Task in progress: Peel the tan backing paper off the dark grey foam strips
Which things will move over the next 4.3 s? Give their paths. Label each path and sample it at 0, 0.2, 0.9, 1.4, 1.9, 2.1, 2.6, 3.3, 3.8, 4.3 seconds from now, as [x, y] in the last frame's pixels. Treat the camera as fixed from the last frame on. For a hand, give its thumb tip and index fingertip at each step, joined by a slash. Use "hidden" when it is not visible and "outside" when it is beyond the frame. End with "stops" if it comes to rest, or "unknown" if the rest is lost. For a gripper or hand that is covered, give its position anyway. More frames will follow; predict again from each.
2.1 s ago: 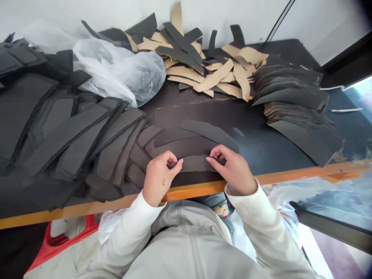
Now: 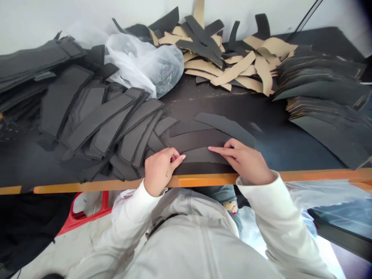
dark grey foam strip: [199, 155] [198, 156] [214, 156] [211, 156] [208, 154] [206, 153] [206, 153] [204, 152] stops
left hand: [184, 155]/[178, 162] [183, 155]/[174, 158] [211, 182]/[210, 150] [231, 195]/[231, 169] [231, 195]/[227, 161] [231, 194]/[221, 159] [230, 202]/[217, 160] [233, 186]/[222, 150] [232, 191]/[227, 154] [232, 192]/[231, 157]
right hand: [225, 152]/[210, 147] [224, 153]/[209, 148] [260, 147]/[269, 136] [235, 159]/[237, 154] [228, 153]/[231, 149] [225, 154]/[229, 152] [233, 155]/[237, 154] [233, 157]/[235, 159] [232, 159]/[235, 163] [264, 167]/[252, 153]

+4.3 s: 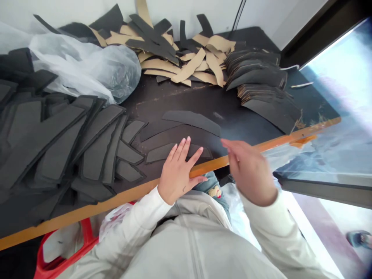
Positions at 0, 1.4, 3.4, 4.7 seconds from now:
dark grey foam strip: [176, 151] [174, 169] hidden hidden
dark grey foam strip: [193, 119] [193, 119] hidden [185, 146]
left hand: [209, 180]/[201, 148] [170, 194]/[170, 174] [187, 184]/[182, 156] [171, 168]/[166, 174]
right hand: [227, 151]/[217, 141] [195, 150]/[191, 136] [258, 106]/[262, 94] [176, 172]/[176, 172]

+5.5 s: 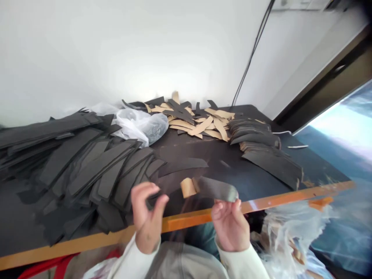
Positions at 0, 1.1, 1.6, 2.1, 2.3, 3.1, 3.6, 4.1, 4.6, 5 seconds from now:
dark grey foam strip: [215, 189] [190, 224] [185, 261] [189, 196] [188, 205] [195, 200] [195, 188] stops
tan backing paper: [188, 187] [187, 185] [257, 169] [300, 246] hidden hidden hidden hidden hidden hidden
left hand: [158, 188]/[152, 184] [185, 222]/[190, 231] [195, 246]/[191, 238] [188, 210]/[187, 203] [188, 211]/[186, 199] [175, 198]/[168, 194] [181, 189]/[180, 190] stops
right hand: [240, 197]/[233, 190] [192, 189]/[194, 193] [259, 174]/[262, 176] [308, 233]/[315, 232] [315, 223]/[320, 223] [217, 198]/[220, 191] [206, 182]/[206, 183] [208, 183]/[207, 184] [208, 183]/[208, 185] [208, 183]/[205, 183]

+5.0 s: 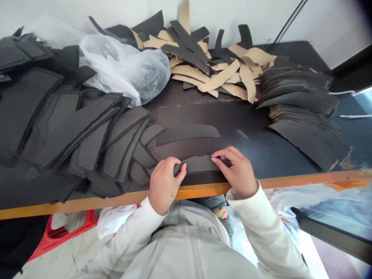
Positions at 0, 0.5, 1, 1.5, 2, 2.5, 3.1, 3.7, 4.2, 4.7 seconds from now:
dark grey foam strip: [198, 164] [188, 167] [188, 168] [189, 169] [210, 167] [202, 170] [195, 168] [196, 167] [194, 168] [190, 173]
left hand: [182, 164]/[179, 166] [169, 168]/[166, 165] [173, 169]/[169, 168] [175, 168]/[172, 161] [209, 200]/[208, 164] [222, 213]/[227, 182] [218, 212]/[223, 173] [218, 203]/[210, 167] [221, 205]/[217, 168] [234, 219]/[227, 170]
right hand: [215, 157]/[211, 157] [216, 160]/[201, 157] [215, 160]/[201, 157] [215, 160]/[200, 158] [246, 154]/[257, 137] [225, 165]/[226, 157] [221, 165]/[227, 157] [224, 169]/[227, 168] [228, 177]/[238, 183] [252, 181]/[249, 175]

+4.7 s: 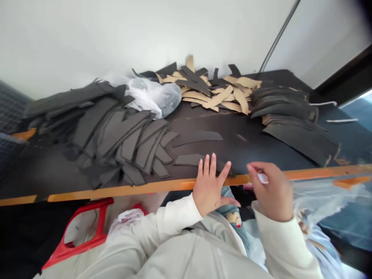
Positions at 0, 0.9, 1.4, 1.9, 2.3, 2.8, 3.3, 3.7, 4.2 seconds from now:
dark grey foam strip: [199, 160] [195, 172] [155, 149] [117, 126] stops
dark grey foam strip: hidden hidden hidden [252, 160] [243, 176] [225, 159] [216, 163] [245, 161] [205, 182]
tan backing paper: hidden hidden hidden hidden hidden hidden [201, 169] [200, 162] [189, 154]
curved black fabric piece: [197, 136] [191, 136] [199, 139] [199, 139] [207, 146] [207, 149] stops
left hand: [239, 205]/[228, 161] [167, 191]/[180, 181] unknown
right hand: [247, 166]/[246, 164] [205, 151]/[200, 137] [256, 140]/[258, 130] [237, 167]/[231, 155] [239, 182]/[231, 180] [211, 179]/[210, 173] [230, 165]/[229, 166] [273, 164]/[276, 159] [222, 192]/[211, 187]

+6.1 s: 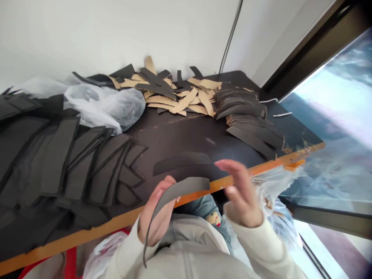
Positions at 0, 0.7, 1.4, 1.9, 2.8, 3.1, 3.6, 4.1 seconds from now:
dark grey foam strip: [171, 192] [178, 164] [181, 160] [181, 160] [181, 159] [180, 160] [175, 162] [174, 162]
left hand: [159, 188]/[176, 195] [165, 168]/[155, 162] [170, 160]/[172, 157] [171, 159]/[173, 156] [172, 159]/[173, 156] [172, 159]/[171, 155] [158, 164]/[159, 168] [159, 165]/[159, 170]
right hand: [226, 184]/[224, 166] [192, 157]/[195, 154] [189, 157]/[187, 156] stops

